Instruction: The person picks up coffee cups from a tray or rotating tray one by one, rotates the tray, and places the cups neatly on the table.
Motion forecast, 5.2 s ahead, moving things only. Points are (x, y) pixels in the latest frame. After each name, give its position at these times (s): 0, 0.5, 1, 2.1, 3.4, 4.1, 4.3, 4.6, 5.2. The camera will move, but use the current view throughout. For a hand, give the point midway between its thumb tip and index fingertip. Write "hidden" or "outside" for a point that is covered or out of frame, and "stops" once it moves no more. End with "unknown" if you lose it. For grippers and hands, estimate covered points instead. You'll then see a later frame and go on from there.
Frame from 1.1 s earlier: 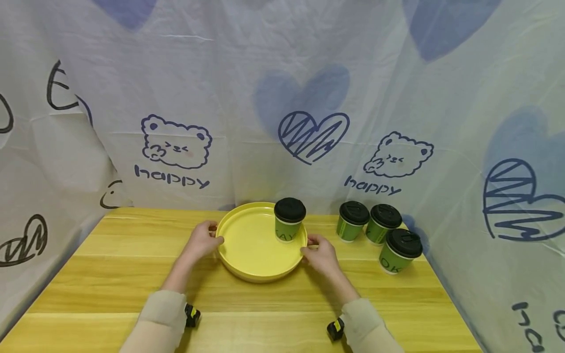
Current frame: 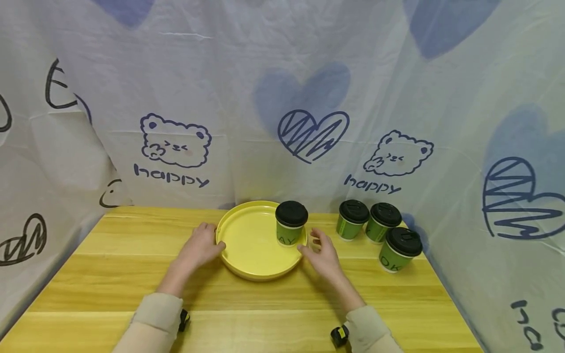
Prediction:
right hand: (303, 233) (304, 223) (300, 221) (291, 220) (289, 223) (290, 222) (291, 221) (294, 220) (299, 222)

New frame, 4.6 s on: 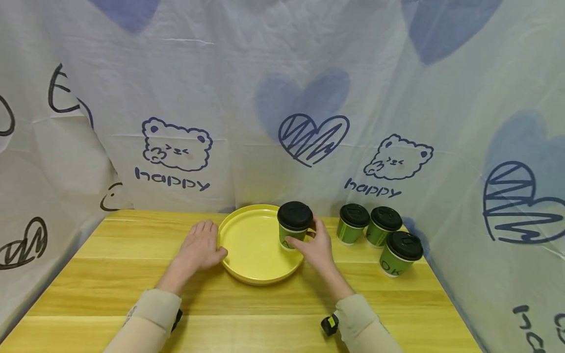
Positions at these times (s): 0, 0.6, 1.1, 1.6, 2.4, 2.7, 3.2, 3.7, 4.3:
green coffee cup with black lid: (294, 225) (300, 225) (308, 226) (320, 230) (340, 241) (346, 243) (357, 246) (360, 250) (361, 249)
right hand: (294, 224) (300, 225) (307, 225) (319, 229) (338, 237) (345, 240) (354, 243) (359, 247) (359, 246)

